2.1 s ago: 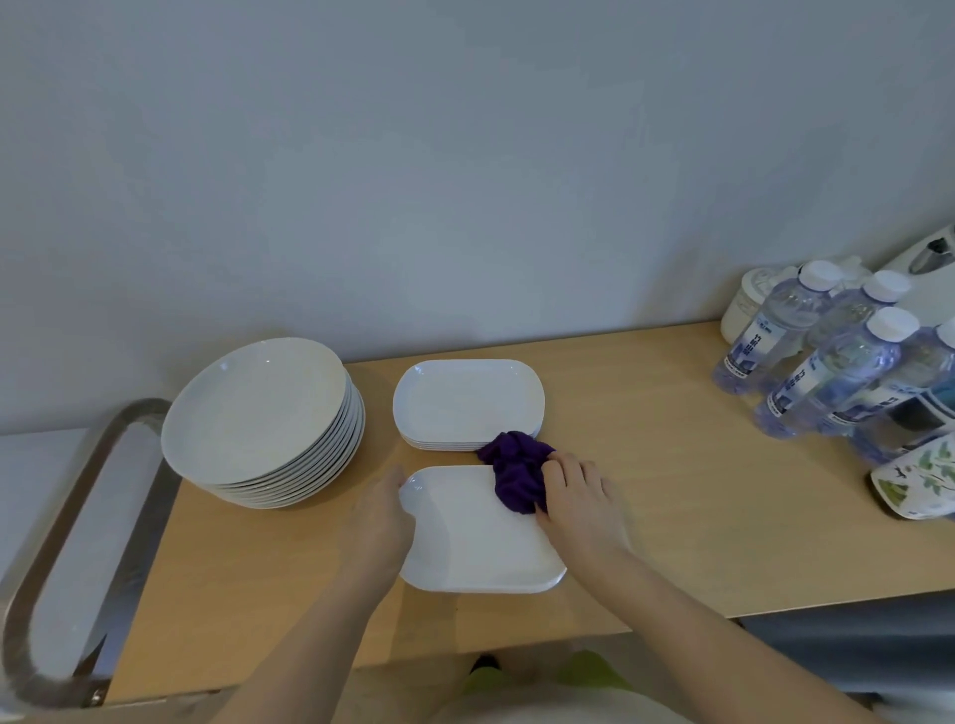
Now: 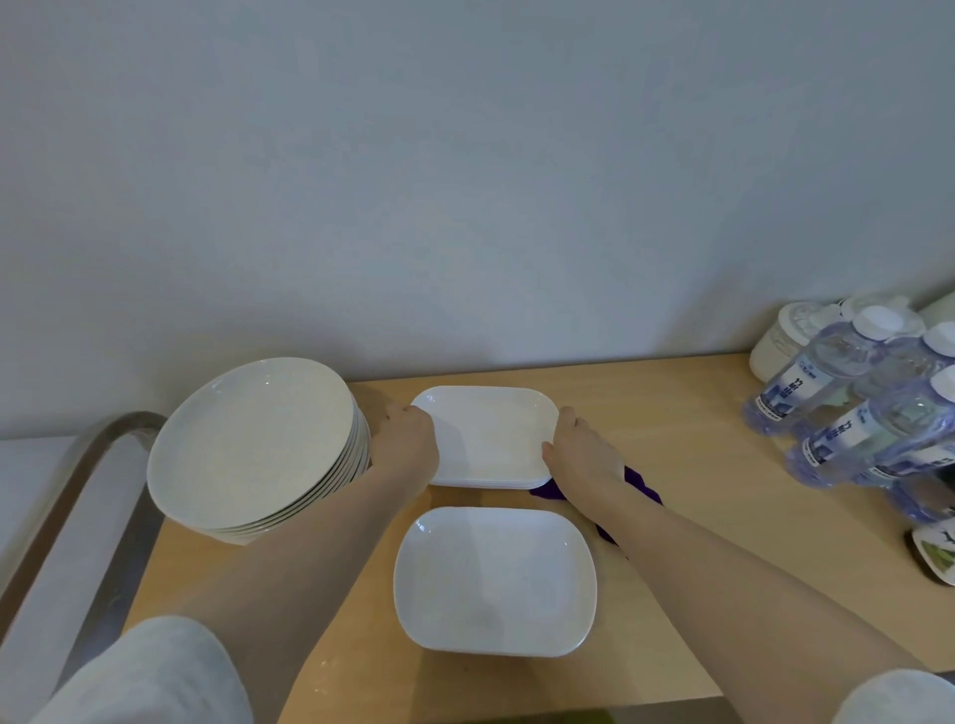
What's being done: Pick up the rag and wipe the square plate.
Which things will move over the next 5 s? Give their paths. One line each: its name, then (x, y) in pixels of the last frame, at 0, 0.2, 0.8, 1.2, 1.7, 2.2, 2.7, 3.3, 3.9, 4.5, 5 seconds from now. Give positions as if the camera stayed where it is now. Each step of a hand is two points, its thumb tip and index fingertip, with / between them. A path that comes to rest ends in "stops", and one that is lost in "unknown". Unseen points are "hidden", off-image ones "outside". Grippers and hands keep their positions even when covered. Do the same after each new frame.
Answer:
purple rag: (633, 485) (633, 485) (633, 485) (633, 485) (633, 485) (633, 485) (593, 492) (628, 507) (510, 537) (551, 542) (503, 532)
white square plate: (485, 434) (486, 435) (497, 437) (506, 487) (502, 560) (496, 577) (496, 575) (498, 575) (506, 586) (485, 579) (515, 589)
left hand: (408, 434)/(405, 420) (413, 431)/(403, 417) (412, 430)/(407, 421) (415, 477)/(406, 470) (412, 542)/(402, 545) (404, 563)/(398, 552) (418, 518)/(420, 511) (410, 528)/(431, 521) (390, 560)/(433, 524) (405, 551)/(437, 523) (407, 540)/(440, 522)
right hand: (554, 438)/(566, 422) (562, 443)/(568, 420) (573, 445)/(577, 423) (592, 498)/(593, 467) (595, 563)/(600, 535) (591, 579)/(597, 544) (598, 507)/(614, 470) (651, 461)/(639, 452) (401, 554)/(411, 517) (501, 596)/(523, 533) (419, 589)/(415, 540)

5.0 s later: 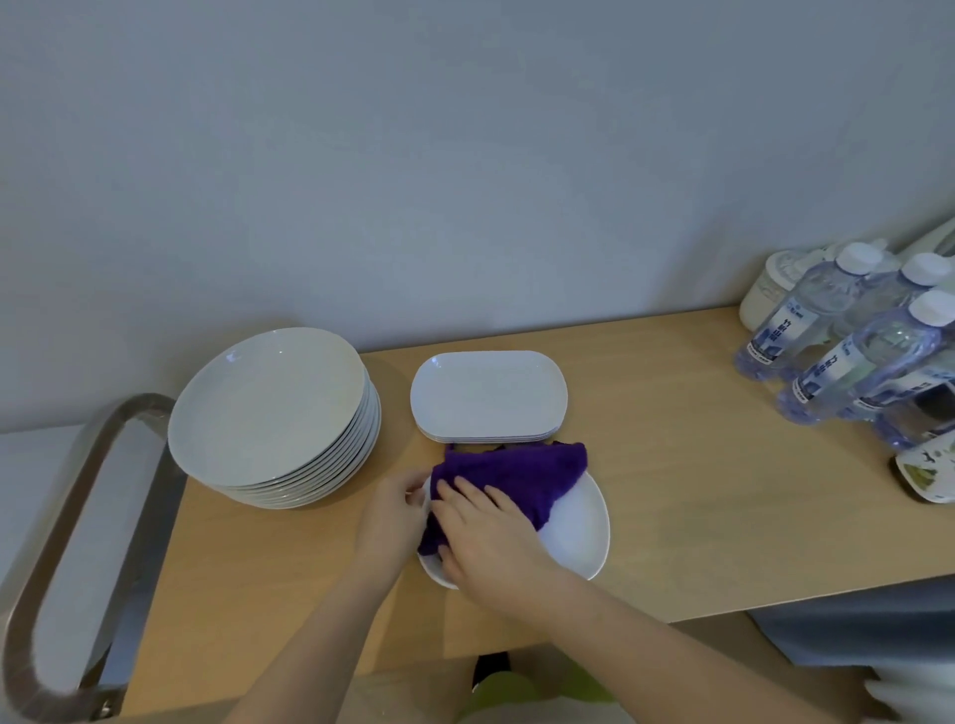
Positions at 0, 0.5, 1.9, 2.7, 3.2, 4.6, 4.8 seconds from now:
purple rag: (515, 479) (561, 504) (581, 492) (612, 457) (623, 433) stops
white square plate: (530, 530) (502, 521) (512, 528) (510, 522) (510, 547) stops
left hand: (424, 492)/(455, 472) (417, 501)/(451, 480) (422, 517)/(454, 479) (416, 478)/(430, 440) (417, 415)/(415, 411) (421, 396)/(416, 386) (421, 398)/(417, 388)
right hand: (440, 534)/(432, 492) (528, 546)/(536, 485) (572, 583)/(570, 542) (620, 435)/(622, 410) (590, 412)/(605, 402) (572, 392)/(565, 375) (573, 392)/(565, 377)

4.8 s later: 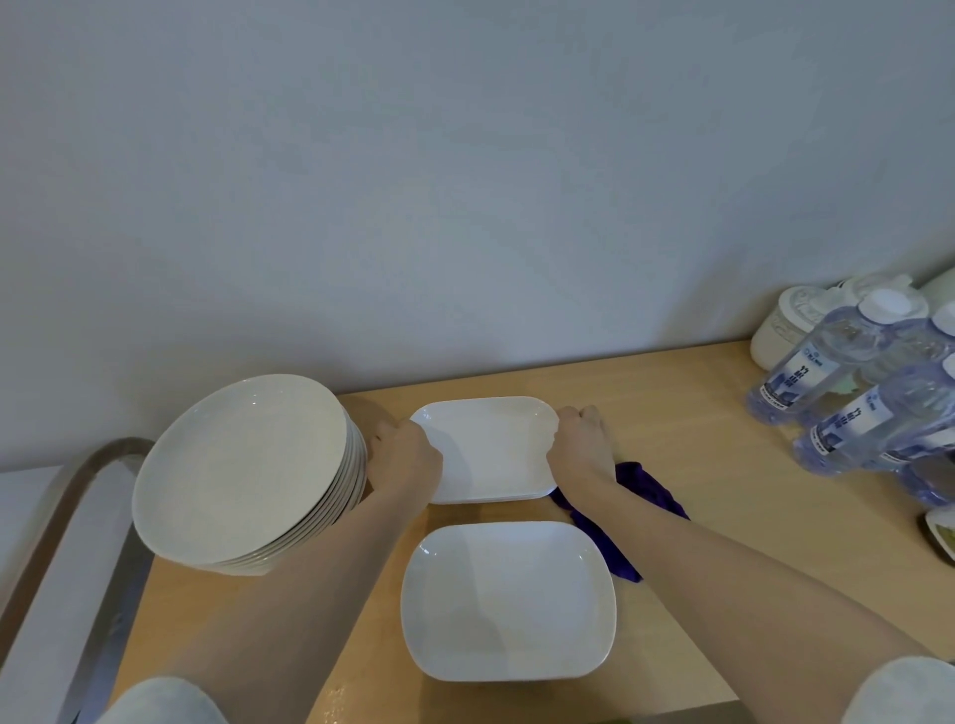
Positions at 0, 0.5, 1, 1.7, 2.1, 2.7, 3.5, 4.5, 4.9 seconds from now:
purple rag: (636, 496) (636, 496) (636, 496) (636, 496) (636, 496) (636, 496) (619, 536) (502, 584) (505, 590)
white square plate: (486, 448) (486, 454) (484, 445) (496, 479) (509, 553) (507, 594) (511, 593) (516, 597) (518, 599)
left hand: (409, 448)/(405, 434) (409, 450)/(407, 443) (412, 446)/(408, 438) (406, 479)/(406, 472) (411, 557)/(413, 538) (407, 590)/(415, 563) (401, 566)/(409, 545) unknown
right hand: (572, 440)/(564, 422) (571, 441)/(566, 423) (564, 430)/(567, 410) (586, 461)/(585, 440) (599, 527)/(598, 501) (596, 565)/(595, 552) (625, 524)/(651, 474) (446, 594)/(451, 556) (459, 635)/(456, 589)

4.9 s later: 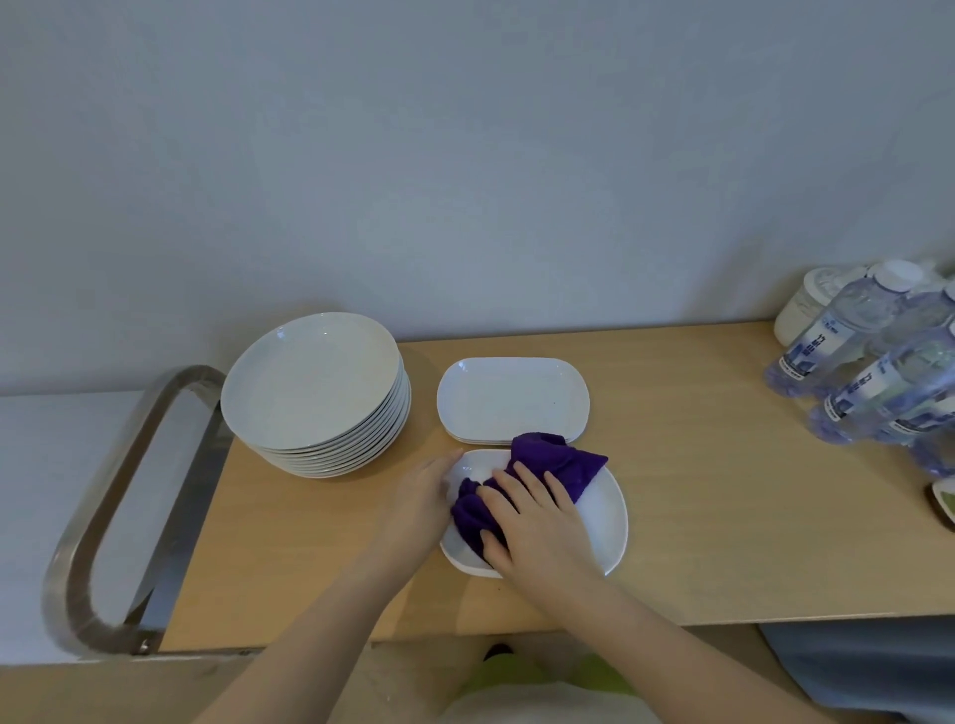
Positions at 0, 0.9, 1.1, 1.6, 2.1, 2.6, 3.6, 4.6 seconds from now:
purple rag: (534, 478) (520, 465) (514, 483) (571, 504) (529, 489) (585, 517) (561, 481) (660, 443)
white square plate: (540, 515) (546, 514) (536, 518) (521, 511) (542, 514) (513, 510) (526, 519) (529, 513)
left hand: (441, 479)/(458, 444) (451, 482)/(470, 445) (451, 480)/(460, 444) (437, 479)/(456, 444) (432, 488)/(458, 445) (439, 488)/(466, 450) (456, 484)/(487, 465) (438, 483)/(472, 456)
right hand: (487, 536)/(486, 501) (464, 499)/(461, 450) (481, 500)/(510, 436) (562, 516)/(584, 481) (463, 529)/(482, 478) (552, 540)/(554, 485) (528, 484)/(540, 457) (651, 450)/(662, 428)

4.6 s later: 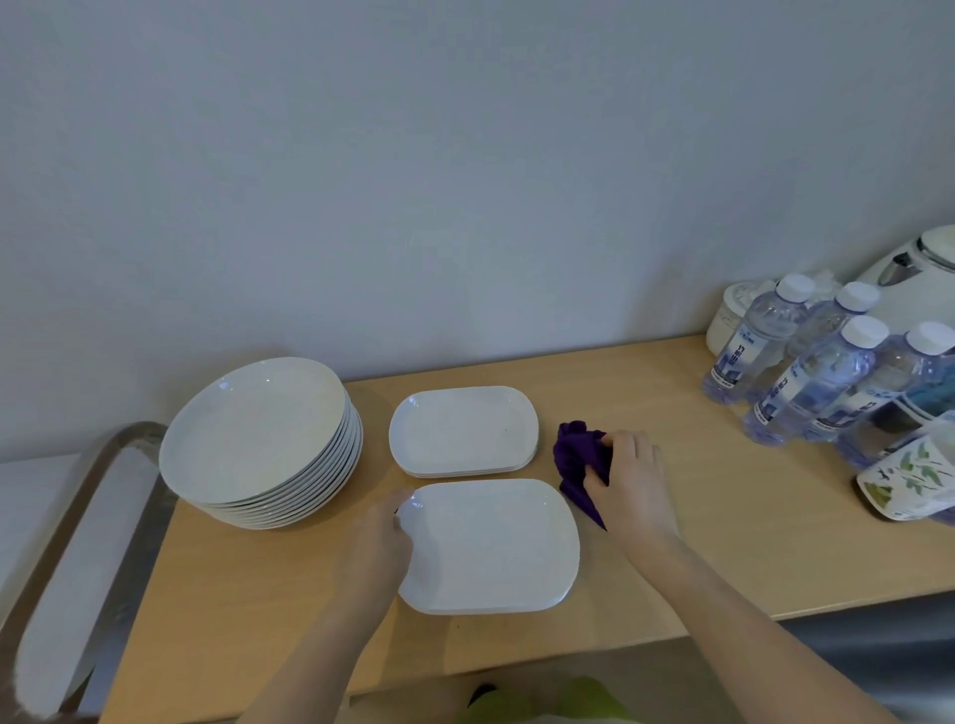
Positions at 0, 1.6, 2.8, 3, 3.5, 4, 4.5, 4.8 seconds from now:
purple rag: (583, 463) (610, 474) stops
white square plate: (488, 543) (489, 580) stops
white square plate: (464, 430) (466, 430) (471, 411) (474, 419) (476, 466) (484, 518) (484, 533) (484, 534)
left hand: (389, 522)/(424, 490) (400, 447)/(393, 434) (403, 423)/(392, 411) (399, 434)/(391, 422) (396, 472)/(390, 468) (393, 518)/(396, 517) (392, 524)/(395, 525) (386, 533)/(393, 524)
right hand: (595, 468)/(604, 446) (529, 424)/(538, 413) (547, 399)/(550, 393) (550, 403)/(555, 395) (559, 443)/(565, 442) (572, 497)/(577, 500) (573, 519)/(578, 519) (579, 514)/(583, 520)

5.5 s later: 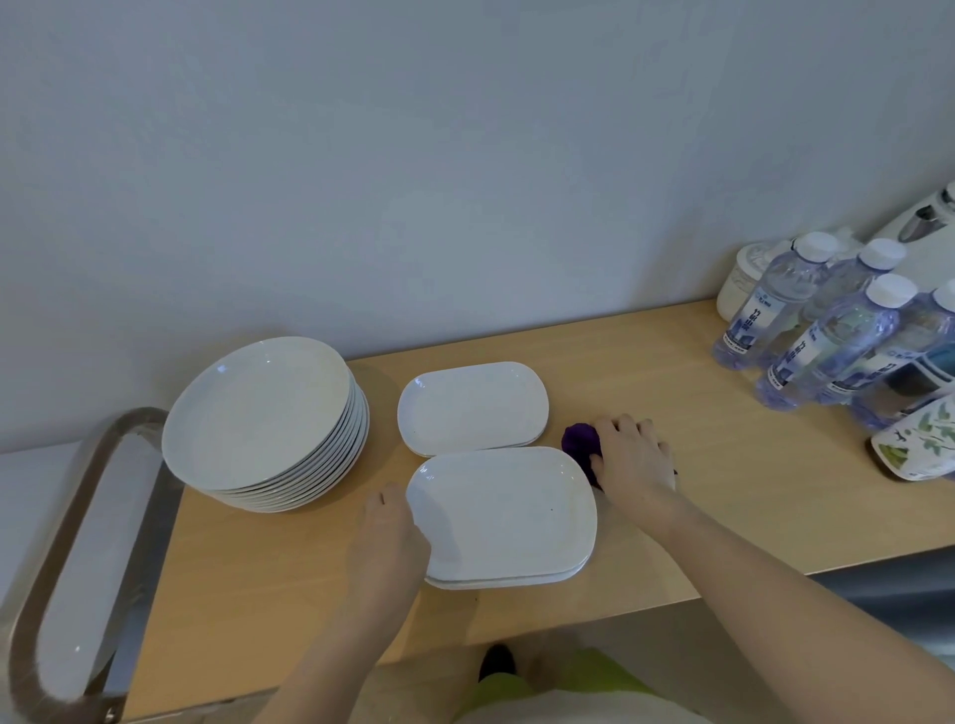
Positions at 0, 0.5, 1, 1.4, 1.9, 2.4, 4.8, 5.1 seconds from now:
purple rag: (586, 448) (550, 413) (505, 487) (502, 488) (521, 488) (507, 494) (576, 455) (584, 468)
left hand: (391, 526)/(403, 508) (394, 516)/(400, 497) (413, 494)/(429, 495) (414, 498)/(433, 479) (399, 507)/(432, 478) (406, 500)/(428, 475) (401, 505)/(431, 491) (401, 507)/(435, 486)
right hand: (595, 447)/(598, 424) (583, 408)/(567, 378) (443, 522)/(439, 501) (449, 539)/(455, 491) (530, 517)/(532, 483) (460, 508)/(452, 461) (567, 470)/(566, 433) (575, 496)/(577, 458)

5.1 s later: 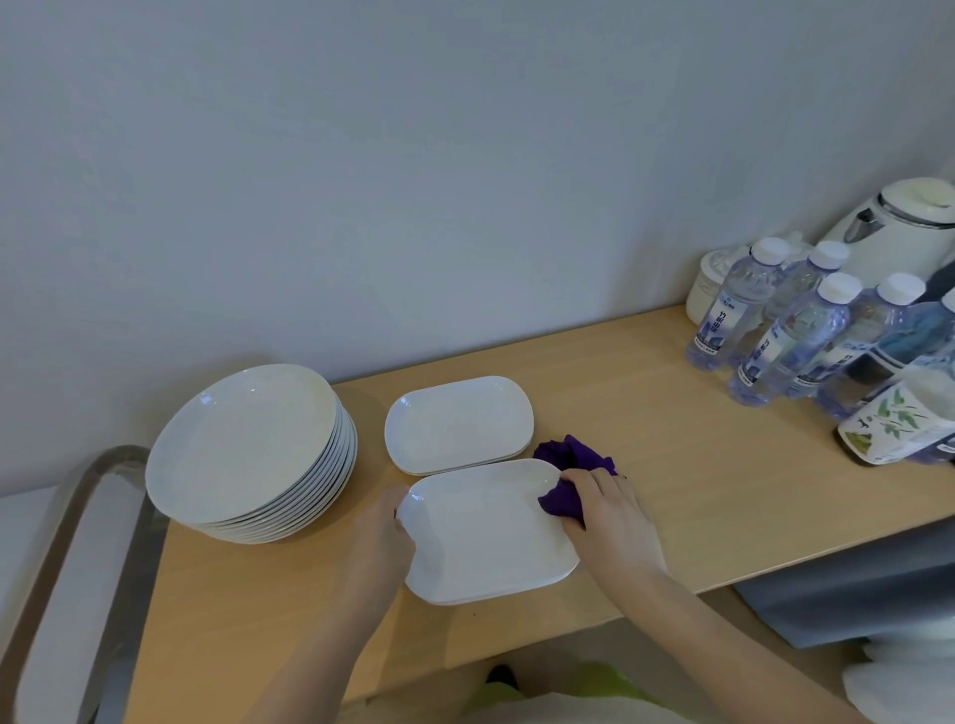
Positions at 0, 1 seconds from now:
purple rag: (570, 473) (558, 449)
right hand: (564, 503)/(563, 466) (562, 454)/(556, 430)

